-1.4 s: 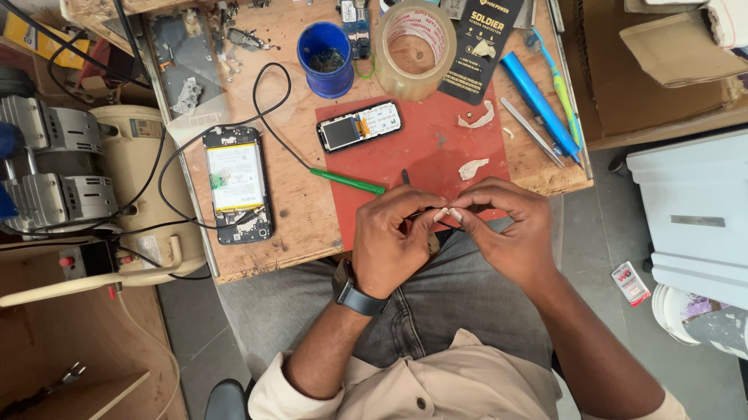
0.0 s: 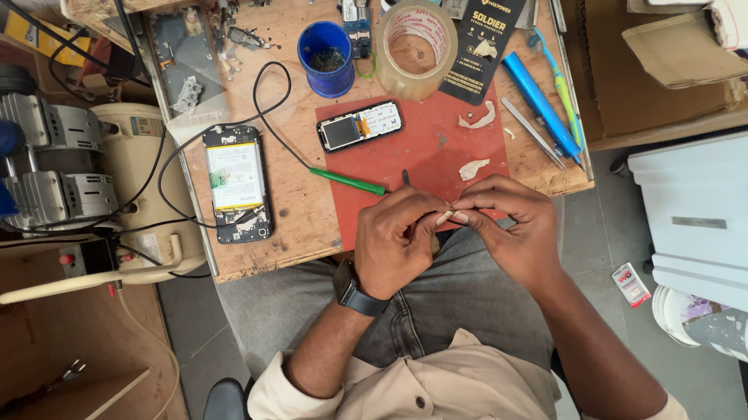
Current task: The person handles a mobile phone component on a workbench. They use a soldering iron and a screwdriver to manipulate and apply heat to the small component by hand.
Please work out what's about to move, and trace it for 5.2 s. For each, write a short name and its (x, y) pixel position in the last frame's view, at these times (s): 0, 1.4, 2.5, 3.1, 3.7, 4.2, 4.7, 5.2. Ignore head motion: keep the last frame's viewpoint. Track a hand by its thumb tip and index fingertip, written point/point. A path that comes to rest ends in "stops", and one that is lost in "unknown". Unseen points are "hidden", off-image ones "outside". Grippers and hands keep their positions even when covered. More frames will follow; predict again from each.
left hand: (439, 213)/(444, 207) (449, 223)/(445, 209) (452, 228)/(450, 217) (453, 229)/(448, 215) (451, 232)/(449, 220) (453, 232)/(450, 218) (454, 231)/(451, 218) (443, 231)/(451, 201)
right hand: (457, 215)/(457, 203) (462, 216)/(465, 207) (468, 217)/(469, 209) (465, 223)/(467, 211) stops

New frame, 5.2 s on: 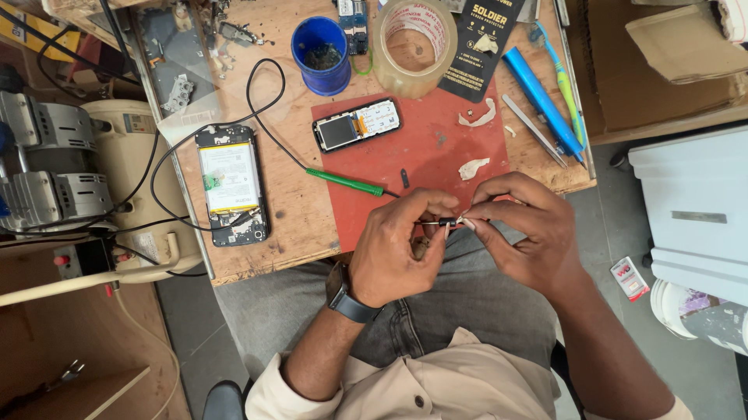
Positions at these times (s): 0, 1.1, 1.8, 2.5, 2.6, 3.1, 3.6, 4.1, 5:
left hand: (443, 230)/(451, 200) (445, 232)/(456, 206) (440, 231)/(450, 204) (434, 226)/(447, 202) (434, 226)/(447, 196) (462, 216)/(453, 206) (442, 203)/(436, 211) (435, 189)/(431, 195) (443, 210)/(438, 195)

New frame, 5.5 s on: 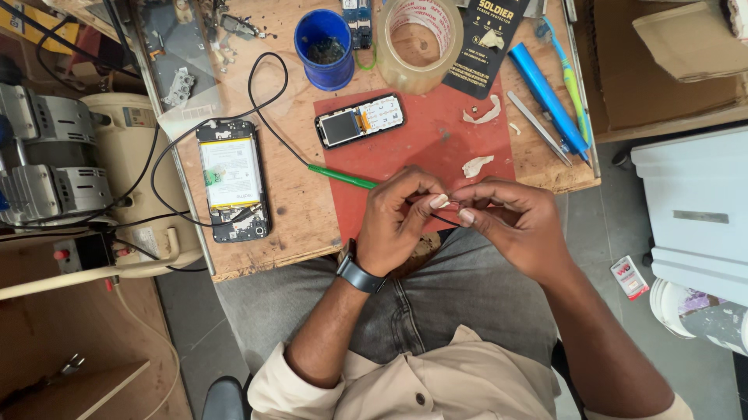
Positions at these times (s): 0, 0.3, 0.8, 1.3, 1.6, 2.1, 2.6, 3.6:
thin wire with black connector and taped joint: (445, 204) (442, 206) (446, 199) (432, 193) (430, 194) (436, 197) (450, 202) (454, 210)
left hand: (442, 195)/(439, 195) (437, 191)/(439, 186) (445, 202)/(440, 196) (431, 197)/(427, 190) (426, 200)/(426, 191) (435, 207)/(431, 187) (441, 209)/(435, 193) (443, 209)/(450, 191)
right hand: (464, 216)/(458, 198) (467, 208)/(463, 196) (474, 193)/(464, 190) (471, 201)/(463, 186) (470, 196)/(467, 195) (457, 207)/(455, 189) (466, 200)/(465, 190) (463, 208)/(462, 201)

